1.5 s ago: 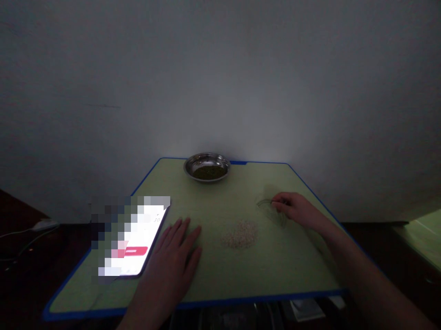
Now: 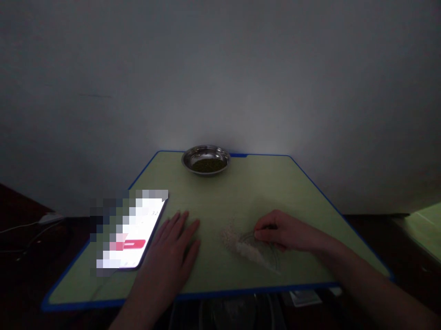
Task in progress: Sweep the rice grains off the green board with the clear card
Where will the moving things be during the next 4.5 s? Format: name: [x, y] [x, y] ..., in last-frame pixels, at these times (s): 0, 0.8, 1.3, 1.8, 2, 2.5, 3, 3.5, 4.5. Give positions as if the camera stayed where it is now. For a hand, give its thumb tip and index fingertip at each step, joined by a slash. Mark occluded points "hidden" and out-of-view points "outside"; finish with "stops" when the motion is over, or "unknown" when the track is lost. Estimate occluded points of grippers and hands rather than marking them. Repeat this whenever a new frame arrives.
clear semicircular plastic card: [260, 248] [246, 259] [243, 269] [249, 277] [250, 277] [199, 249] [220, 265] [219, 257] [231, 265]
pile of white rice grains: [243, 247] [238, 250] [236, 255] [237, 245] [236, 242] [233, 240] [231, 237] [228, 241] [240, 236]
left hand: [196, 240]/[197, 222] [197, 241]/[199, 223] [192, 239]/[198, 222] [186, 241]/[198, 223] [180, 245]/[197, 223] [172, 234]/[184, 219] [175, 235]/[187, 219] [177, 236]/[189, 220] [180, 235]/[191, 222]
right hand: [255, 238]/[263, 246] [244, 248]/[245, 255] [237, 255]/[235, 262] [242, 262]/[244, 275] [248, 266]/[252, 275] [212, 240]/[214, 251] [223, 277]/[232, 284] [223, 255]/[231, 265] [236, 268]/[242, 278]

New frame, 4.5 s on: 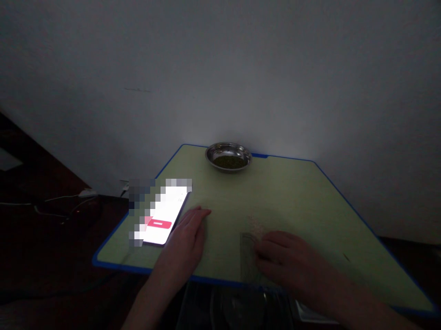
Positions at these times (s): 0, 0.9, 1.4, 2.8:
clear semicircular plastic card: [249, 258] [255, 196] [257, 224] [261, 256]
pile of white rice grains: [257, 233] [262, 240] [260, 241] [262, 275]
right hand: [254, 261]/[259, 272] [253, 189]/[248, 191] [253, 216]/[246, 218] [256, 242]/[250, 248]

